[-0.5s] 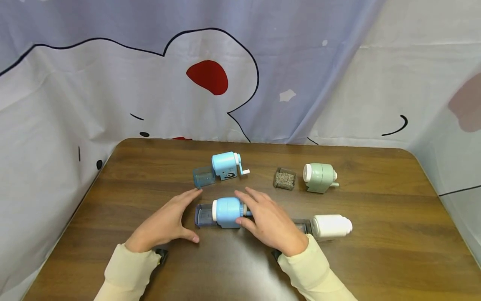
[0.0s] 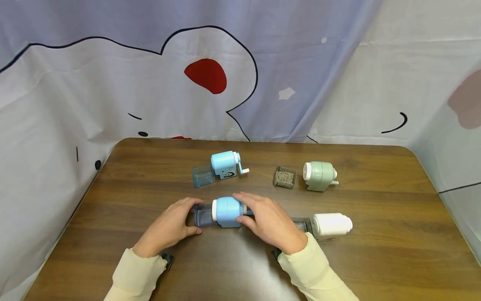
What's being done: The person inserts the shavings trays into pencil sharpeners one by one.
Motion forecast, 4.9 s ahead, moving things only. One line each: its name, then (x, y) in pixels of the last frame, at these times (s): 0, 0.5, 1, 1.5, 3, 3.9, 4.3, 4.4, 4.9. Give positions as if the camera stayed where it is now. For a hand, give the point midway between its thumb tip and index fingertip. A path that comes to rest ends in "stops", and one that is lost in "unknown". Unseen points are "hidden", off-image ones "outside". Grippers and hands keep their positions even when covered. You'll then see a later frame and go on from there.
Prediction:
left hand: (201, 214) (203, 211) (206, 213) (210, 212) (219, 208) (222, 208) (223, 207) (222, 207) (227, 197)
right hand: (232, 205) (233, 205) (232, 205) (232, 205) (233, 205) (233, 206) (233, 205) (233, 205) (251, 199)

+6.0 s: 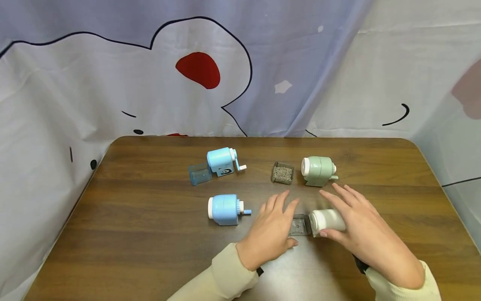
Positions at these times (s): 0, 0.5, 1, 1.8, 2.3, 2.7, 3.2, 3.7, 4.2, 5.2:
left hand: (293, 218) (290, 224) (287, 221) (290, 224) (292, 222) (294, 222) (295, 222) (298, 223) (299, 223) (302, 226)

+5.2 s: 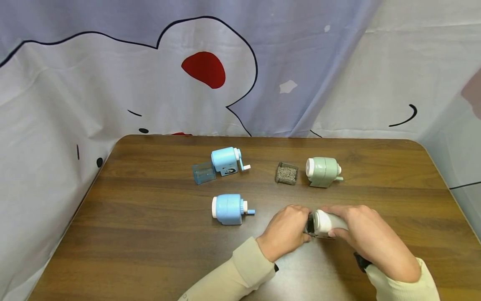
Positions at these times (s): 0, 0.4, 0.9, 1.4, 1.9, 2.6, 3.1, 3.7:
left hand: (306, 227) (307, 227) (310, 226) (311, 227) (313, 227) (314, 226) (307, 222) (222, 173)
right hand: (320, 220) (320, 221) (319, 221) (319, 221) (319, 220) (320, 220) (323, 208) (321, 163)

